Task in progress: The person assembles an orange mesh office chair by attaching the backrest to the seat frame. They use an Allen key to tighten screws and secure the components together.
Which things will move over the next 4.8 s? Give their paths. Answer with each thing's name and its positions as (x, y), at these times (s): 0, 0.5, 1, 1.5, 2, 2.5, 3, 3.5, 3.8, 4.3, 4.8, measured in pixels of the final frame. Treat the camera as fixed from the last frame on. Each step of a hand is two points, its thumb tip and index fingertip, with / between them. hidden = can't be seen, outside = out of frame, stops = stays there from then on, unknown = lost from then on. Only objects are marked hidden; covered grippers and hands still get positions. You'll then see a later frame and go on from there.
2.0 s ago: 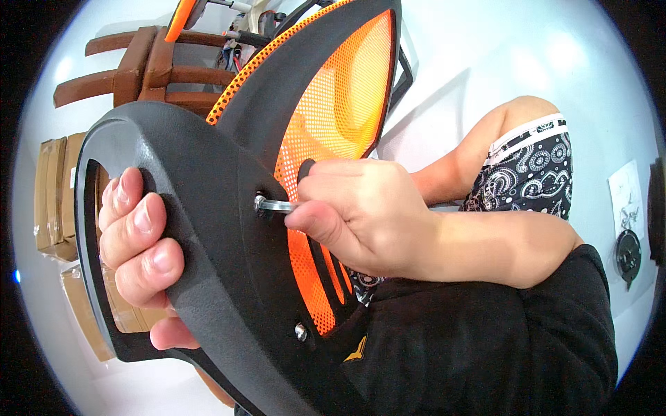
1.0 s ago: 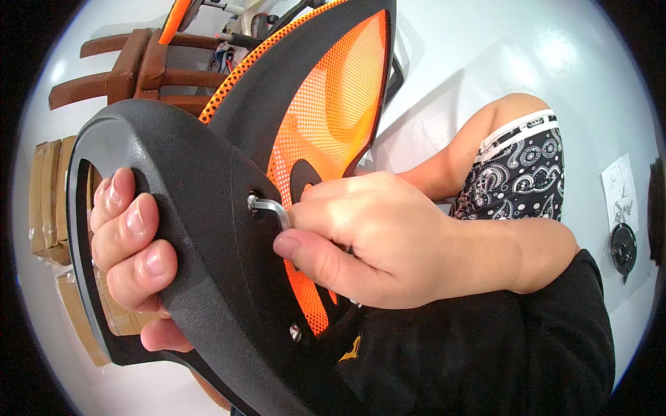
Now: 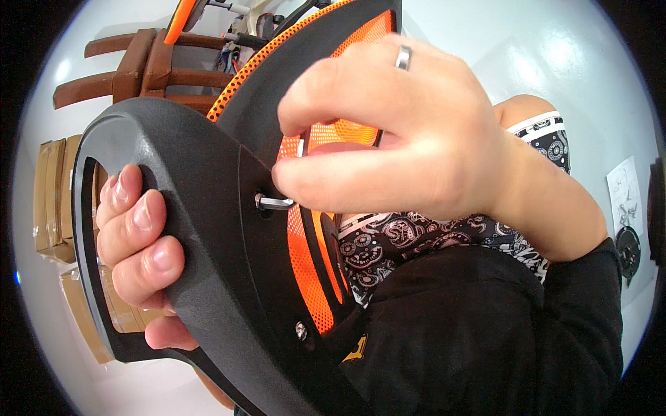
silver Allen key: (287, 202) (285, 180) (283, 154) (281, 170) (280, 185) (289, 193) (291, 193) (302, 203) (300, 207) (289, 212) (289, 219)
orange mesh chair backrest: (325, 133) (324, 302) (323, 288) (311, 239) (313, 204) (323, 209) (325, 194) (324, 121) (319, 124) (323, 125) (321, 139)
black plastic chair armrest: (213, 255) (211, 268) (220, 261) (215, 261) (215, 258) (221, 264) (221, 266) (223, 266) (222, 267) (225, 265) (219, 272)
left hand: (171, 368)/(169, 253) (159, 388)/(160, 273) (164, 369)/(177, 258) (170, 364)/(148, 262) (169, 367)/(166, 259) (168, 365)/(166, 260) (168, 365)/(166, 258) (168, 365)/(157, 263) (165, 371)/(161, 267) (172, 368)/(164, 263) (173, 357)/(172, 265)
right hand: (329, 176)/(309, 170) (309, 186)/(291, 173) (331, 174)/(312, 144) (307, 174)/(284, 131) (303, 173)/(278, 121) (297, 181)/(272, 121) (294, 187)/(279, 115) (273, 240)/(299, 189) (293, 223)/(304, 177) (294, 216)/(305, 192) (342, 249)/(309, 226)

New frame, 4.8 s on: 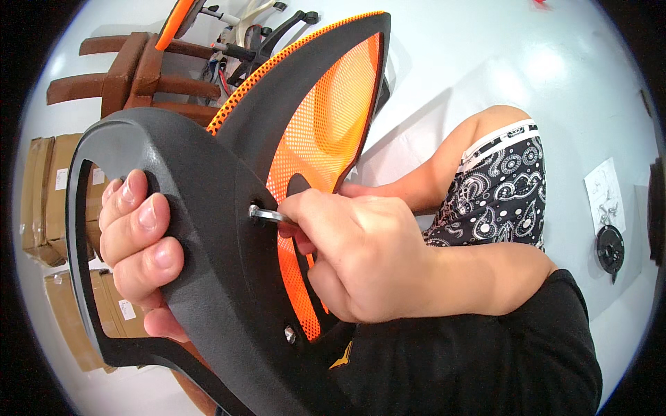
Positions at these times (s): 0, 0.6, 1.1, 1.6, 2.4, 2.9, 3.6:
silver Allen key: (275, 215) (307, 200) (316, 316) (306, 317) (311, 315) (314, 319) (343, 326)
orange mesh chair backrest: (307, 140) (284, 139) (293, 138) (298, 138) (288, 141) (292, 143) (285, 153)
black plastic chair armrest: (210, 258) (194, 252) (215, 241) (218, 240) (213, 241) (216, 242) (218, 252)
silver hex screw: (254, 211) (232, 206) (250, 194) stops
silver hex screw: (290, 335) (271, 324) (293, 313) (293, 314) (289, 314) (292, 317) (296, 323)
left hand: (160, 344)/(168, 246) (157, 362)/(152, 240) (160, 359)/(168, 229) (159, 354)/(170, 231) (153, 354)/(167, 230) (153, 351)/(169, 227) (168, 377)/(173, 237)
right hand: (324, 245)/(294, 221) (320, 197)/(304, 189) (345, 275)/(321, 279) (333, 268)/(321, 280) (343, 273)/(338, 263) (317, 295)/(327, 276) (342, 337)/(339, 306)

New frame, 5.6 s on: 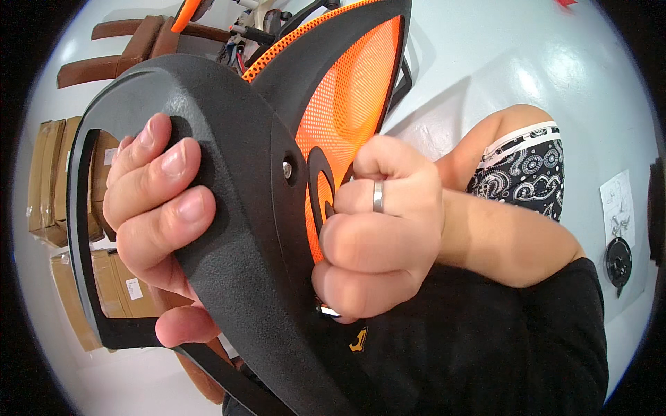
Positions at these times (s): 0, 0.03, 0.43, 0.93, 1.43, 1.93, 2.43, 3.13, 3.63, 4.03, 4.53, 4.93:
silver Allen key: (331, 311) (333, 306) (345, 311) hidden hidden hidden (337, 317) (333, 301) hidden hidden hidden hidden
orange mesh chair backrest: (331, 123) (336, 118) (340, 118) (335, 117) (315, 119) (336, 109) (323, 126) (344, 112) (336, 106) (327, 113) (327, 99) (309, 70)
black plastic chair armrest: (246, 224) (250, 216) (259, 217) (256, 222) (236, 222) (266, 211) (242, 230) (260, 212) (262, 214) (256, 225) (269, 213) (261, 209)
left hand: (176, 360)/(202, 197) (174, 361)/(200, 199) (177, 355)/(206, 205) (182, 368)/(206, 205) (170, 367)/(194, 210) (183, 338)/(218, 187) (172, 367)/(185, 223) (189, 365)/(218, 200) (188, 367)/(222, 196) (189, 385)/(212, 211) (194, 370)/(234, 193) (191, 365)/(225, 194)
right hand: (327, 277)/(349, 253) (321, 295)/(341, 260) (345, 297)/(350, 267) (344, 274)/(373, 267) (314, 266)/(349, 267) (349, 235)/(375, 243) (320, 323)/(332, 291) (352, 242)/(380, 257) (371, 234)/(412, 251) (375, 245)/(418, 264) (383, 223)/(425, 240) (394, 242)/(438, 261)

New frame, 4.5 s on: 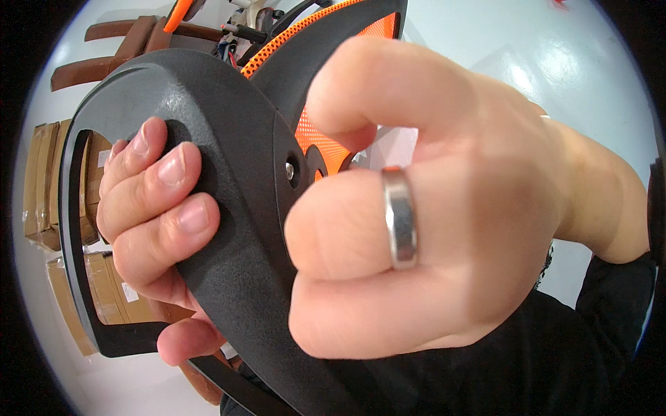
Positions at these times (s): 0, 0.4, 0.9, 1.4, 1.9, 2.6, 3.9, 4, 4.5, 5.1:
silver Allen key: hidden hidden hidden (339, 317) (414, 318) (398, 373) hidden hidden hidden hidden
orange mesh chair backrest: (302, 104) (285, 73) (319, 117) (325, 117) (314, 133) (367, 91) (406, 68) (411, 67) (412, 78) (417, 73)
black plastic chair armrest: (248, 227) (239, 222) (249, 237) (248, 232) (218, 246) (239, 191) hidden hidden outside outside
black plastic chair armrest: (331, 125) (331, 125) (331, 125) (331, 125) (331, 125) (331, 125) (331, 125) (331, 125) (331, 125) (327, 111)
silver hex screw: (289, 171) (289, 171) (289, 171) (289, 171) (257, 185) hidden hidden hidden hidden hidden
silver hex screw: hidden hidden hidden (323, 314) (298, 316) hidden hidden hidden hidden hidden
left hand: (186, 387)/(209, 208) (183, 382)/(200, 210) (195, 394)/(206, 227) (184, 390)/(192, 227) (169, 369)/(171, 214) (347, 299)/(336, 282) (275, 56)/(272, 43) (285, 45)/(282, 32) (282, 76)/(275, 74) (336, 106)/(334, 106)
right hand: (367, 231)/(412, 248) (380, 250)/(426, 270) (351, 242)/(392, 258) (330, 281)/(338, 276) (366, 303)/(387, 258) (399, 371)/(371, 334) unknown

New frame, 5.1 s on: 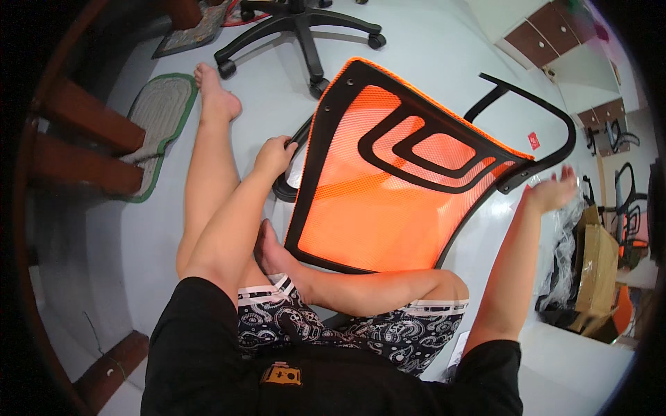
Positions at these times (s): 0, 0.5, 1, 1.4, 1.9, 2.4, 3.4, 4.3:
silver Allen key: hidden (442, 78) (519, 143) (513, 200) (497, 209) (493, 207) hidden (546, 310)
orange mesh chair backrest: (390, 182) (390, 187) (407, 192) (395, 202) (383, 205) (390, 201) (264, 217) (248, 241)
black plastic chair armrest: (564, 140) (561, 135) (599, 204) (608, 258) (604, 278) (605, 282) (495, 378) (514, 341)
black plastic chair armrest: (291, 151) (305, 130) (293, 58) outside hidden (226, 58) hidden hidden
left hand: (294, 144)/(289, 139) (299, 145)/(292, 149) (284, 110)/(269, 96) (230, 108)/(183, 93) (199, 178)/(174, 146) (265, 277)/(251, 194) unknown
right hand: (572, 176)/(563, 165) (413, 102)/(442, 96) (470, 149)/(502, 161) (461, 196)/(495, 204) (451, 207)/(483, 215) (456, 203)/(487, 211) unknown

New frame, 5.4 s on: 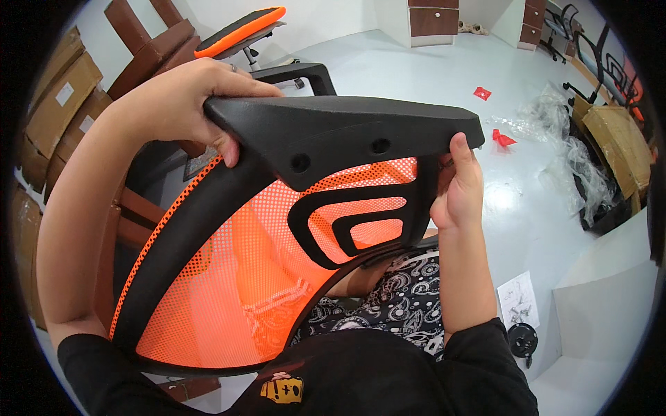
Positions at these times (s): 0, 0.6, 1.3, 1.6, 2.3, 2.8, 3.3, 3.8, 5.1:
silver Allen key: hidden hidden hidden hidden hidden hidden (411, 184) (522, 15) (397, 64)
orange mesh chair backrest: (265, 260) (269, 258) (281, 267) (286, 270) (286, 266) (260, 189) (249, 133) (258, 154) (309, 221)
black plastic chair armrest: (416, 248) (432, 244) (439, 251) (443, 257) (436, 257) (499, 174) outside hidden (207, 130)
black plastic chair armrest: (338, 133) (346, 132) (368, 128) (378, 135) (421, 135) outside hidden (146, 256) (190, 270)
left hand: (222, 184)/(274, 98) (220, 173)/(289, 92) (246, 132)/(320, 71) (246, 138)/(328, 78) (411, 186)/(360, 123) (313, 34)/outside (60, 131)/(66, 118) (157, 252)/(170, 224) (195, 268)/(216, 259)
right hand: (461, 132)/(441, 124) (437, 143)/(430, 121) (456, 160)/(450, 134) (458, 167)/(456, 137) (449, 151)/(439, 131) (404, 235)/(397, 229) (397, 180)/(408, 186) (498, 21)/(529, 11) (389, 87)/(402, 78)

